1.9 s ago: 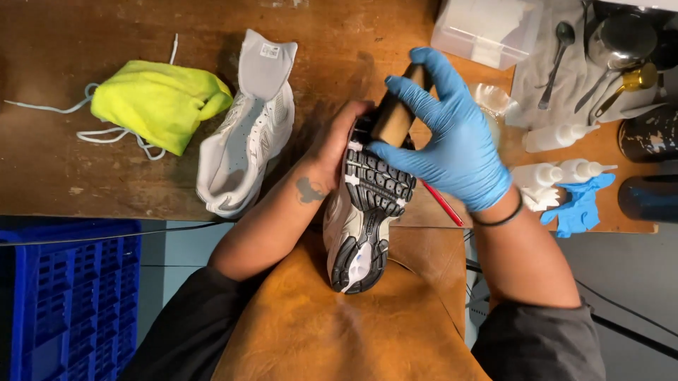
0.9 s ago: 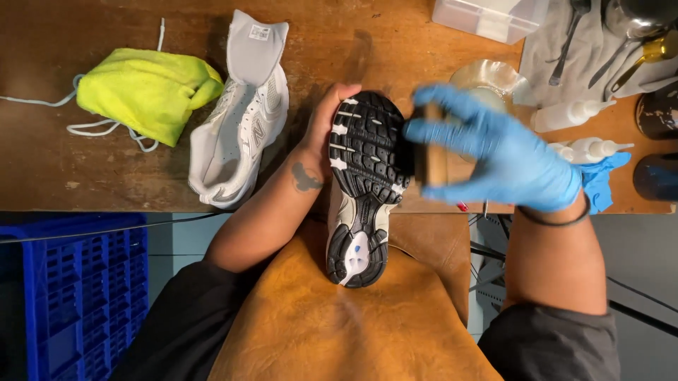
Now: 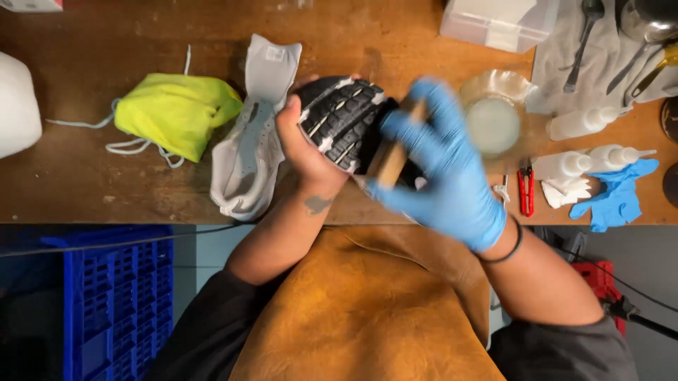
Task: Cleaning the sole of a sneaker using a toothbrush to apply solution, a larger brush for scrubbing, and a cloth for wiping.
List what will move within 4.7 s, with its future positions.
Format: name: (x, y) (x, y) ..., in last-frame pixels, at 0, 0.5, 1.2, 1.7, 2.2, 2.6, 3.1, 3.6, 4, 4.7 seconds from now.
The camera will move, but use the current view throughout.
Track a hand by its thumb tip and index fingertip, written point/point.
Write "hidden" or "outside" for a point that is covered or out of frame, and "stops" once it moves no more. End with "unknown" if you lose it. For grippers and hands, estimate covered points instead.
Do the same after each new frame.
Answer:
white and grey sneaker with black tread: (350, 132) (327, 132) (316, 135) (399, 179) (356, 176) (356, 184) (357, 193) (358, 191) (364, 170) (365, 142)
wooden brush with black bristles: (392, 148) (384, 145) (430, 138) (519, 70) (409, 108) (371, 192) (373, 192) (370, 195) (429, 89) (429, 91)
left hand: (294, 103)/(317, 83) (275, 140)/(277, 104) (232, 124)/(247, 94) (285, 221)/(339, 153) (361, 211)/(330, 143) (366, 225)/(334, 154) (372, 231)/(345, 159) (374, 232)/(353, 162) (372, 217)/(340, 149) (372, 200)/(341, 150)
right hand: (370, 192)/(381, 137) (370, 171)/(393, 121) (405, 162)/(439, 120) (565, 109)/(530, 39) (408, 142)/(412, 78) (372, 210)/(360, 169) (375, 209)/(359, 180) (374, 212)/(359, 174) (386, 145)/(397, 101) (399, 130)/(420, 88)

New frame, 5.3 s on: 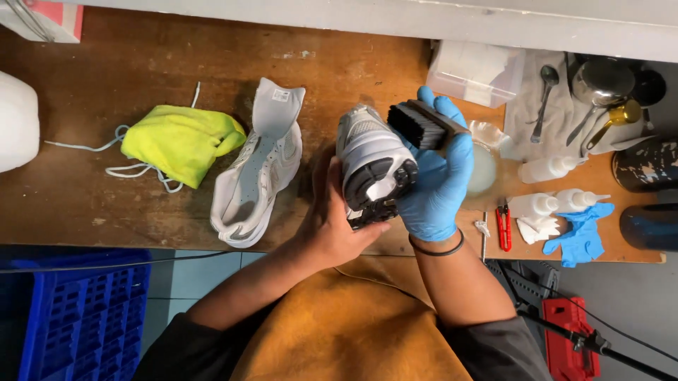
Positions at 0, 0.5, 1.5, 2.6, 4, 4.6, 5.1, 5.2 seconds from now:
white and grey sneaker with black tread: (373, 167) (349, 170) (339, 176) (334, 202) (325, 195) (322, 191) (329, 192) (340, 190)
wooden brush with black bristles: (426, 125) (382, 125) (399, 141) (374, 187) (376, 163) (348, 203) (365, 176) (337, 251)
left hand: (388, 221)/(336, 160) (378, 219)/(334, 148) (374, 228)/(339, 147) (366, 256)/(327, 184) (344, 231)/(298, 163) (336, 240)/(312, 139) (335, 242)/(321, 143) (333, 241)/(317, 144)
right hand: (459, 139)/(443, 104) (399, 146)/(396, 104) (375, 186)/(395, 148) (362, 207)/(375, 170) (356, 195)/(378, 149) (340, 242)/(347, 190) (339, 233)/(347, 179) (343, 268)/(333, 217)

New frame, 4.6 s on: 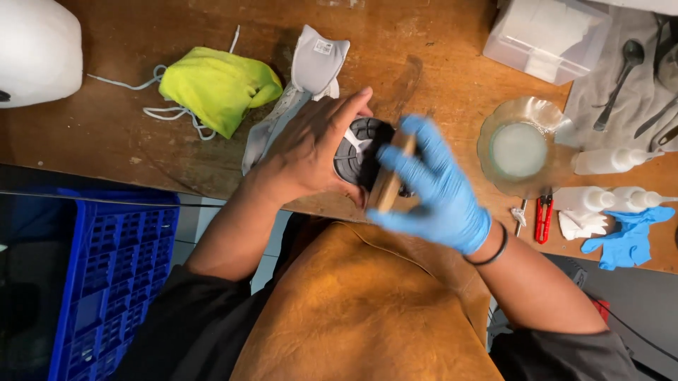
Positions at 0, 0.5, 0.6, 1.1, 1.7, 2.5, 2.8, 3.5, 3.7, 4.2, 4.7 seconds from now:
white and grey sneaker with black tread: (360, 153) (368, 156) (380, 154) (361, 154) (400, 179) (405, 182) (399, 182) (403, 167) (407, 167) (384, 190) (384, 174)
wooden brush with black bristles: (387, 169) (410, 142) (370, 217) (383, 176) (381, 255) (386, 270) (400, 236) (379, 229) (379, 234) (418, 182) (398, 213)
left hand: (367, 207)/(359, 95) (366, 209)/(367, 100) (364, 208)/(364, 101) (361, 205)/(362, 101) (382, 243)/(360, 181) (389, 241)/(366, 187) (386, 224)/(353, 178) (384, 233)/(355, 193) (391, 226)/(358, 195) (388, 223)/(353, 187) (383, 219)/(352, 174)
right hand: (372, 209)/(389, 155) (373, 199)/(391, 143) (372, 236)/(370, 181) (378, 216)/(388, 165) (374, 273)/(398, 209) (385, 276)/(396, 219) (394, 250)/(423, 191) (374, 246)/(399, 180) (369, 255)/(394, 187) (397, 240)/(408, 173) (389, 256)/(374, 207)

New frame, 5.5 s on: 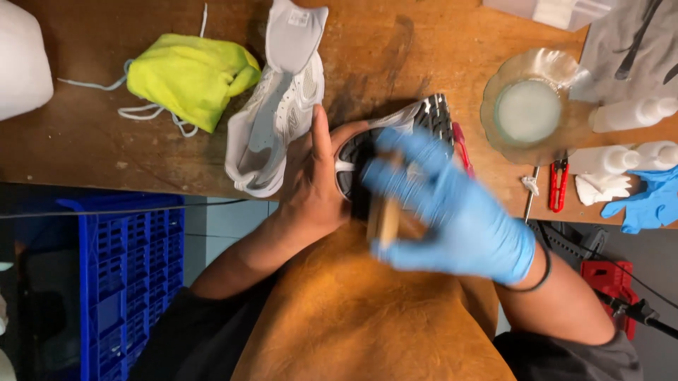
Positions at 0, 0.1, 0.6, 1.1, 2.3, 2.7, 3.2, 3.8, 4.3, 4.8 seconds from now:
white and grey sneaker with black tread: (381, 143) (389, 135) (333, 109) (206, 131) (308, 126) (444, 167) (387, 158) (398, 146) (400, 148) (393, 146)
wooden brush with black bristles: (379, 206) (378, 210) (446, 99) (423, 122) hidden hidden hidden hidden hidden hidden
yellow-green cloth: (192, 78) (192, 78) (192, 78) (192, 78) outside (444, 41) (395, 69) (457, 65) (453, 104) (427, 85)
left hand: (372, 176)/(320, 113) (381, 188)/(314, 108) (341, 174)/(213, 151) (229, 210)/(74, 184) (302, 242)/(182, 230) (305, 125)/(302, 85) (406, 188)/(401, 97) (427, 157)/(423, 84) (431, 176)/(420, 105) (419, 169)/(410, 93)
right hand: (374, 248)/(365, 185) (382, 237)/(373, 175) (433, 115)/(469, 73) (401, 138)/(412, 105) (451, 79)/(396, 19) (500, 136)/(492, 96) (411, 160)/(422, 99) (419, 138)/(417, 120) (497, 153)/(465, 148) (416, 161)/(420, 169)

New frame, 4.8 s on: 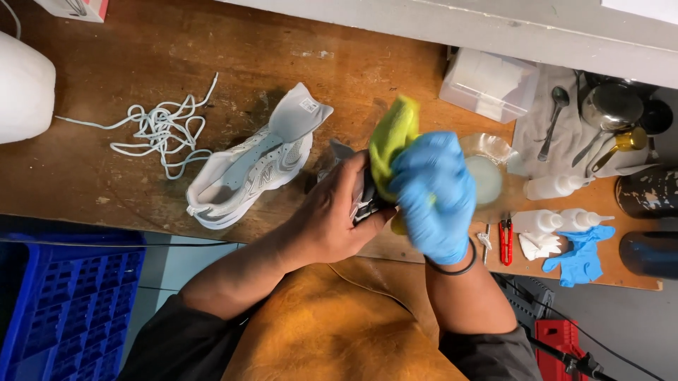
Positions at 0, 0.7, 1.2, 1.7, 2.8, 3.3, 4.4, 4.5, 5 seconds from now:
white and grey sneaker with black tread: (366, 193) (363, 188) (354, 188) (364, 178) (371, 179) (371, 186) (366, 178) stops
yellow-green cloth: (393, 148) (412, 147) (382, 147) (387, 137) (401, 170) (406, 178) (403, 150) (400, 147) (406, 157)
left hand: (387, 214)/(380, 152) (385, 209)/(383, 161) (376, 202)/(367, 155) (378, 193)/(368, 136) (386, 196)/(373, 140) (380, 202)/(368, 148) (382, 199)/(372, 137) (382, 196)/(370, 135) (382, 195)/(376, 131)
right hand: (384, 203)/(388, 212) (404, 190)/(403, 161) (382, 196)/(380, 187) (388, 192)/(384, 175) (407, 178)/(409, 174) (406, 169)/(410, 170) (388, 188)/(386, 180) (395, 183)/(394, 173) (380, 189)/(380, 184)

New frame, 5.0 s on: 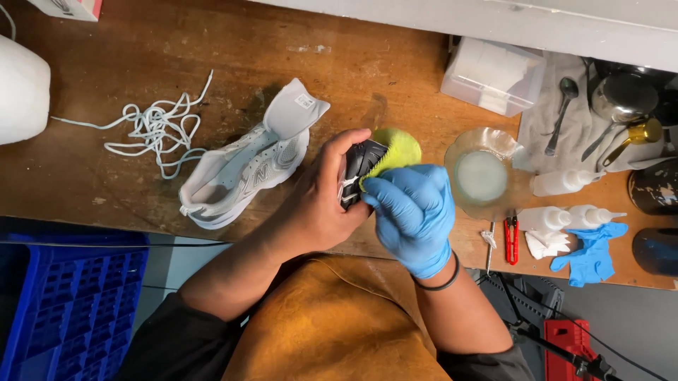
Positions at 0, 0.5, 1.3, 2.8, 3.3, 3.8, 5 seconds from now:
white and grey sneaker with black tread: (358, 171) (347, 173) (370, 179) (373, 184) (368, 178) (370, 166) (374, 163)
yellow-green cloth: (396, 153) (378, 155) (402, 192) (428, 173) (401, 163) (404, 173) (383, 215)
left hand: (376, 193)/(367, 127) (364, 196)/(360, 127) (378, 197)/(369, 135) (386, 204)/(374, 141) (344, 187)/(364, 124) (337, 169)/(361, 118) (355, 190)/(356, 133)
right hand: (372, 187)/(372, 182) (367, 186)/(368, 173) (397, 173)/(390, 168) (407, 161)/(409, 156) (402, 172)/(413, 167) (360, 196)/(360, 188) (379, 186)/(380, 179)

